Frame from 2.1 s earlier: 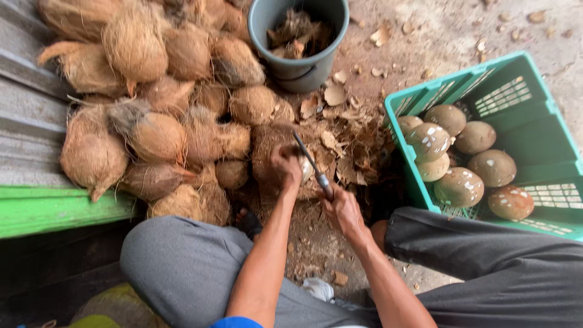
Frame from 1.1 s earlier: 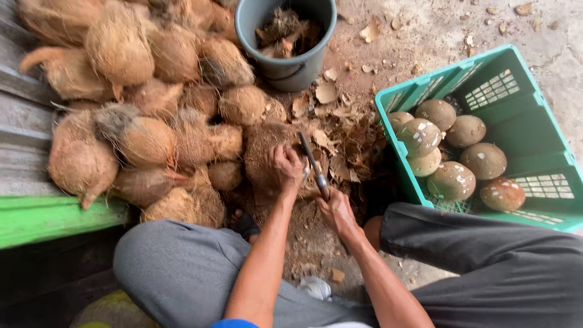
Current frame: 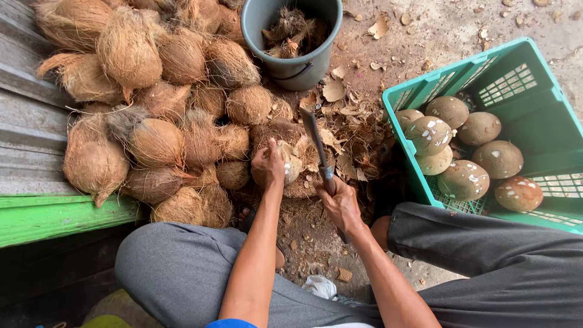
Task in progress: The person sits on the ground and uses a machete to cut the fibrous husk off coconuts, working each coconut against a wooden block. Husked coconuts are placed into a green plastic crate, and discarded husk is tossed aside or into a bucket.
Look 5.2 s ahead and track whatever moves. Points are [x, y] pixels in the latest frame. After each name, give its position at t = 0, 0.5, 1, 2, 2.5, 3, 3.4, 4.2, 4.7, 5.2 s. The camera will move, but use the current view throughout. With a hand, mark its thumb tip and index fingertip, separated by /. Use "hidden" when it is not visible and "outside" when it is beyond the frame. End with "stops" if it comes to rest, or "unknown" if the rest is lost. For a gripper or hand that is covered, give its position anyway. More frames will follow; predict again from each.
machete: [325, 169] [328, 171] [318, 178] [322, 179] [324, 181] [316, 182] [351, 158] [317, 173] [315, 174] [325, 171]
left hand: [269, 141]/[274, 155] [275, 143]/[280, 154] [277, 145]/[280, 149] [277, 145]/[280, 151] [272, 145]/[277, 152] [267, 148]/[256, 161] [270, 144]/[270, 154] [277, 149]/[276, 156] [277, 151]/[276, 156] [285, 151]/[281, 155]
right hand: [316, 185]/[330, 196] [322, 188]/[324, 190] [315, 197]/[317, 201] [313, 196]/[314, 190] [319, 199]/[324, 207] [317, 206]/[323, 213] [340, 176]/[347, 187] [308, 186]/[319, 200] [311, 200]/[322, 210] [316, 188]/[325, 200]

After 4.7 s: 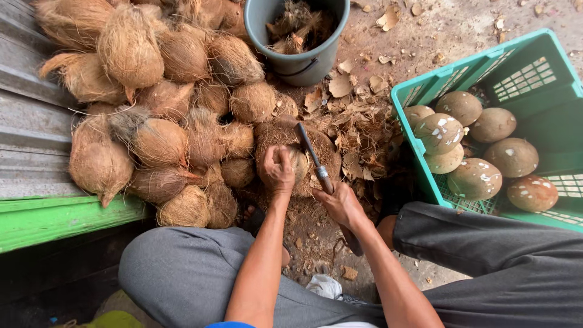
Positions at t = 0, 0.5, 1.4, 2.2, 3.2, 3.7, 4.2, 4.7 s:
left hand: [282, 147]/[281, 152] [290, 147]/[286, 151] [279, 146]/[272, 145] [280, 140]/[283, 141] [268, 140]/[271, 144] [279, 141]/[281, 145] stops
right hand: [317, 197]/[327, 207] [322, 185]/[330, 198] [316, 192]/[324, 204] [319, 193]/[321, 202] [312, 195]/[325, 204] [316, 191]/[329, 202] [320, 191]/[322, 194] [319, 191]/[320, 199]

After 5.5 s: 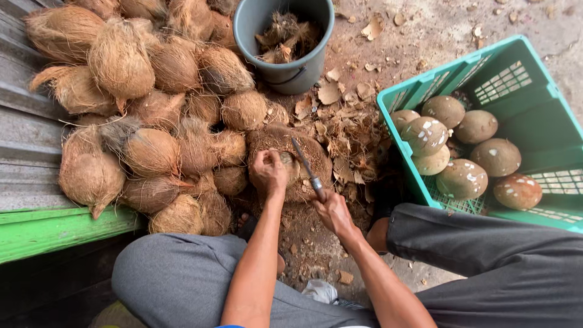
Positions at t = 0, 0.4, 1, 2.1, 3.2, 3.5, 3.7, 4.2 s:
partly peeled coconut: [281, 169] [282, 168] [281, 166] [279, 171] [281, 169] [280, 171] [275, 176] [269, 168]
left hand: [270, 149]/[274, 155] [274, 149]/[277, 156] [272, 151]/[274, 154] [269, 152]/[271, 156] [270, 152]/[274, 155] [270, 155]/[271, 159] [267, 153]/[269, 156] [258, 143]/[264, 146]
right hand: [312, 199]/[310, 203] [310, 197]/[308, 200] [311, 188]/[319, 198] [307, 194]/[314, 205] [314, 199]/[311, 201] [309, 192]/[313, 200] [309, 206]/[309, 209] [311, 198]/[323, 199]

